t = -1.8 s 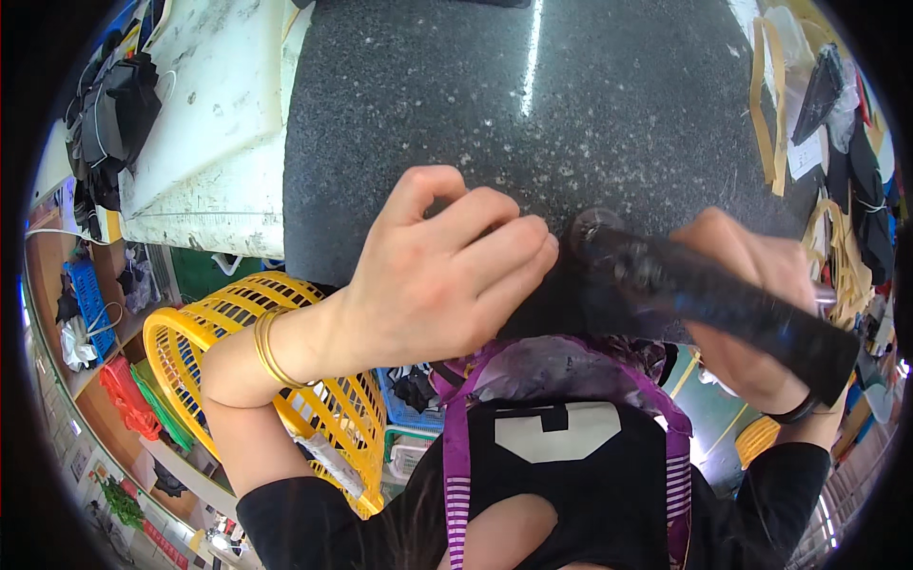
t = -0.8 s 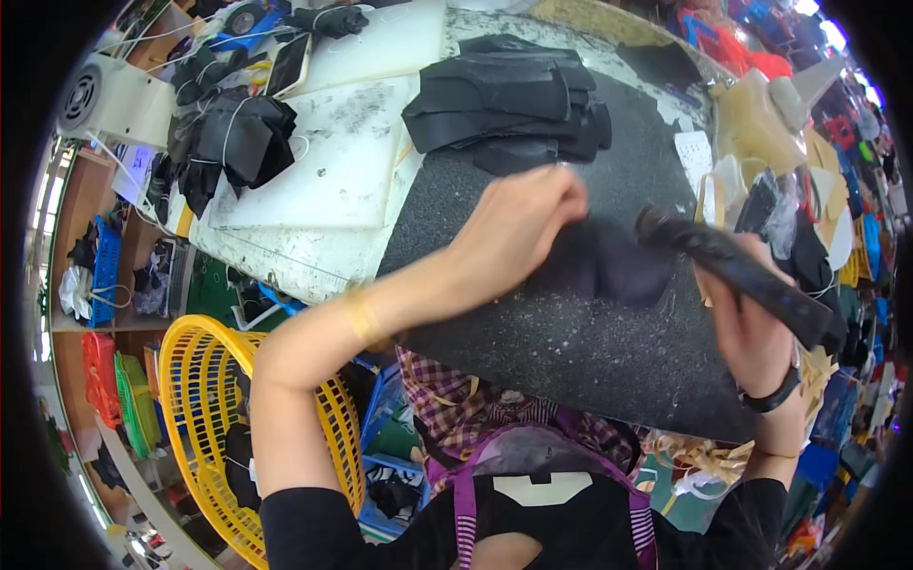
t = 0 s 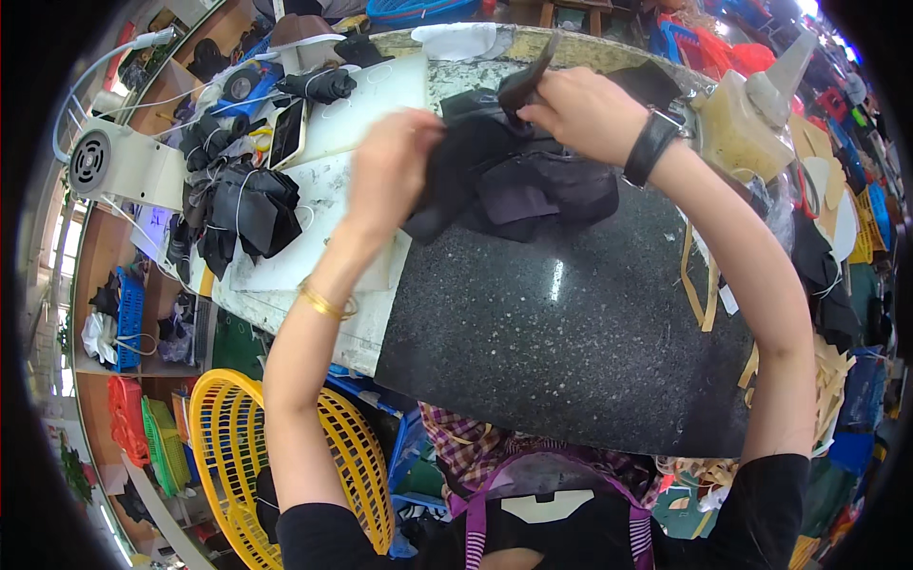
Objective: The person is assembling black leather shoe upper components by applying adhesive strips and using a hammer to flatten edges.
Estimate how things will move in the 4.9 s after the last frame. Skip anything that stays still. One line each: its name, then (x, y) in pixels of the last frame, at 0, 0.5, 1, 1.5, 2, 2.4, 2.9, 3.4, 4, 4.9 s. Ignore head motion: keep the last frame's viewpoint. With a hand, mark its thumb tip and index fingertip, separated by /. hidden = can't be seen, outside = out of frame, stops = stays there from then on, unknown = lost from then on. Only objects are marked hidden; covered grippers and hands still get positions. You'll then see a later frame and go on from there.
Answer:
dark metal hammer: (525, 83) (598, 130) (659, 189) (556, 260) (495, 103) (670, 284) (691, 366) (681, 368) (646, 401) (640, 345)
black leather shoe piece: (454, 174) (525, 263) (526, 393) (540, 380) (538, 403) (564, 407) (589, 402) (594, 408) (563, 413) (546, 402)
left hand: (433, 134)/(428, 126) (511, 186)/(539, 172) (548, 351)/(550, 341) (481, 339)/(510, 330) (461, 336)/(468, 328) (563, 370)/(568, 357) (558, 396)/(587, 366) (542, 410)/(569, 386) (524, 396)/(537, 387) (490, 405)/(514, 385)
right hand: (527, 110)/(543, 103) (535, 176)/(539, 172) (623, 225)/(619, 185) (521, 338)/(515, 286) (493, 138)/(498, 121) (613, 324)/(611, 276) (669, 379)/(668, 359) (661, 378)/(662, 352) (618, 398)/(611, 374) (607, 353)/(603, 337)

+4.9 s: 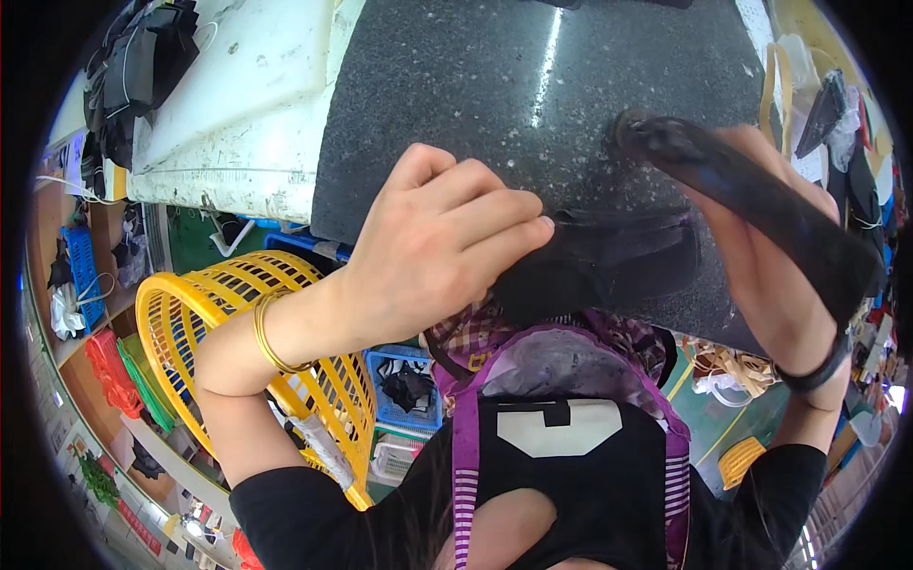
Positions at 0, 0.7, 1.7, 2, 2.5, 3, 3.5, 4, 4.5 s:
dark metal hammer: (756, 202) (682, 206) (844, 94) hidden outside hidden (851, 250) (742, 303) (762, 302)
black leather shoe piece: (592, 259) (568, 265) (666, 38) (674, 48) (667, 49) (289, 63) (265, 36) stops
black leather shoe piece: hidden hidden hidden hidden hidden outside (600, 257) (596, 276) (616, 283)
left hand: (498, 258)/(539, 228) (481, 281)/(512, 245) outside (662, 12)/outside (627, 44)/(662, 31) (241, 49)/outside (587, 262)/(566, 217) (604, 240)/(638, 212) (576, 256)/(616, 228)
right hand: (700, 199)/(699, 172) (652, 216)/(649, 177) (822, 90)/(820, 74) unknown

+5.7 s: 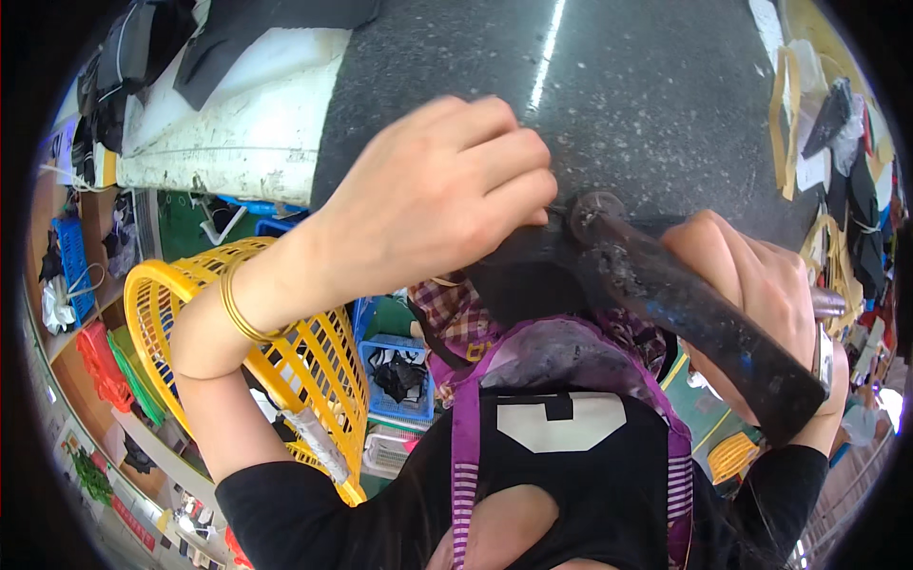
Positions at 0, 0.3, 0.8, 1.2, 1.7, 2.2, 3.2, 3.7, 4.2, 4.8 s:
dark metal hammer: (696, 311) (710, 282) (715, 237) (612, 286) (727, 67) hidden (745, 217) (754, 219) (749, 224) (695, 261)
black leather shoe piece: (549, 274) (552, 275) (569, 276) (504, 268) (318, 6) (281, 24) stops
black leather shoe piece: hidden hidden hidden hidden hidden outside (586, 235) (594, 248) (590, 257) (530, 264)
left hand: (506, 230)/(536, 195) (487, 246)/(520, 221) (495, 268)/(509, 246) (489, 231)/(490, 204) outside unknown
right hand: (655, 291)/(678, 266) (665, 268)/(676, 242) (650, 248)/(662, 213) (626, 278)/(636, 254) (728, 91)/(724, 67) unknown

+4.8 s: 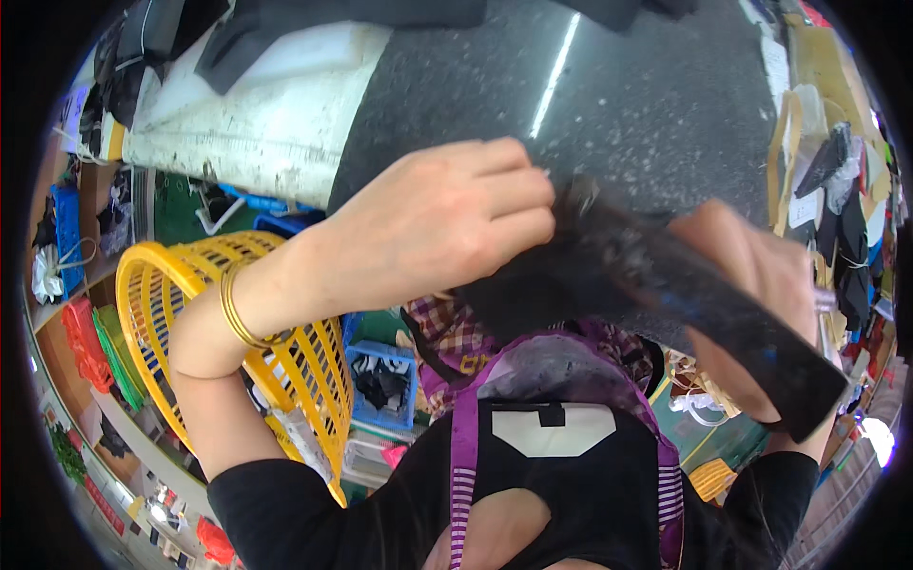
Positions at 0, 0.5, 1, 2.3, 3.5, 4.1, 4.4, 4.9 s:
dark metal hammer: (699, 299) (733, 199) (695, 308) hidden outside (765, 259) (772, 251) (755, 267)
black leather shoe piece: (542, 285) (580, 272) (573, 305) outside stops
black leather shoe piece: hidden hidden hidden outside (294, 22) stops
black leather shoe piece: hidden hidden hidden hidden (681, 133) (596, 246) (615, 267) (615, 271)
left hand: (496, 254)/(535, 229) (490, 275)/(529, 243) (520, 289)/(533, 261) outside (638, 145)/(760, 168) (615, 209)/(631, 184) (598, 242)/(647, 212) (566, 254)/(609, 224)
right hand: (668, 280)/(679, 257) (687, 211)/(692, 188) (661, 292)/(672, 270) outside (690, 29)/outside (739, 277)/(741, 251) (746, 258)/(749, 242) (732, 264)/(735, 241)

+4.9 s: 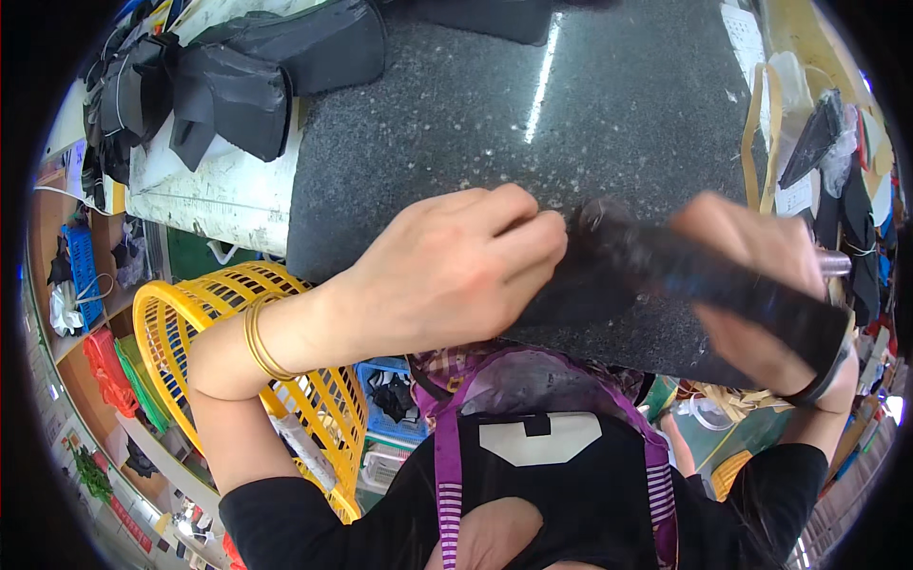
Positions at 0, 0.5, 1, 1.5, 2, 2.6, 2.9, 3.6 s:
dark metal hammer: (713, 282) (692, 274) (657, 277) (695, 225) (626, 273) (669, 122) hidden (719, 280)
black leather shoe piece: (571, 292) (512, 291) (501, 298) (528, 287) (499, 294) (268, 75) stops
black leather shoe piece: hidden hidden hidden hidden hidden outside outside (554, 283)
left hand: (507, 284)/(548, 250) (456, 257)/(488, 230) (446, 261)/(475, 227) (434, 284)/(469, 242) (428, 268)/(447, 229) (167, 63)/(189, 21) outside (546, 252)/(574, 217)
right hand: (686, 280)/(685, 256) (648, 298)/(652, 265) (613, 290)/(615, 257) (626, 219)/(633, 202) (577, 266)/(574, 233) (658, 161)/(654, 132) outside (693, 281)/(707, 266)

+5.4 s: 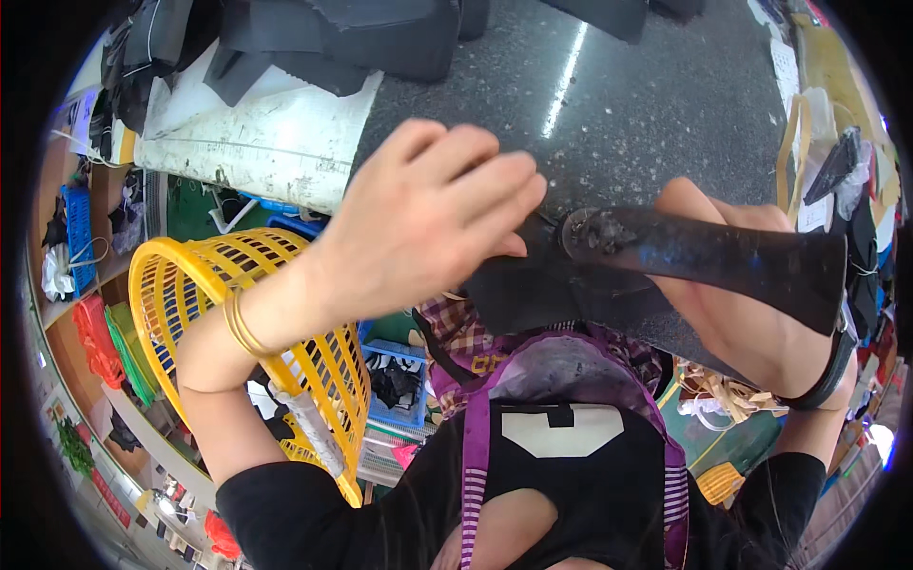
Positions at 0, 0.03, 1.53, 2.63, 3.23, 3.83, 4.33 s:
dark metal hammer: (702, 252) (701, 250) (698, 53) (742, 268) (748, 281) (722, 290) (674, 324)
black leather shoe piece: (549, 285) (548, 287) (372, 16) stops
black leather shoe piece: hidden hidden outside (601, 271) (610, 286) (583, 300) (518, 292)
left hand: (502, 238)/(530, 206) (503, 239)/(530, 205) outside (591, 242)/(623, 204) (548, 268)/(590, 239) (505, 276)/(538, 255) (476, 250)/(507, 214)
right hand: (655, 273)/(669, 249) (658, 272)/(673, 246) (690, 75)/(692, 56) (720, 275)/(737, 260) (722, 278)/(737, 259) (683, 287)/(698, 254) (630, 311)/(649, 284)

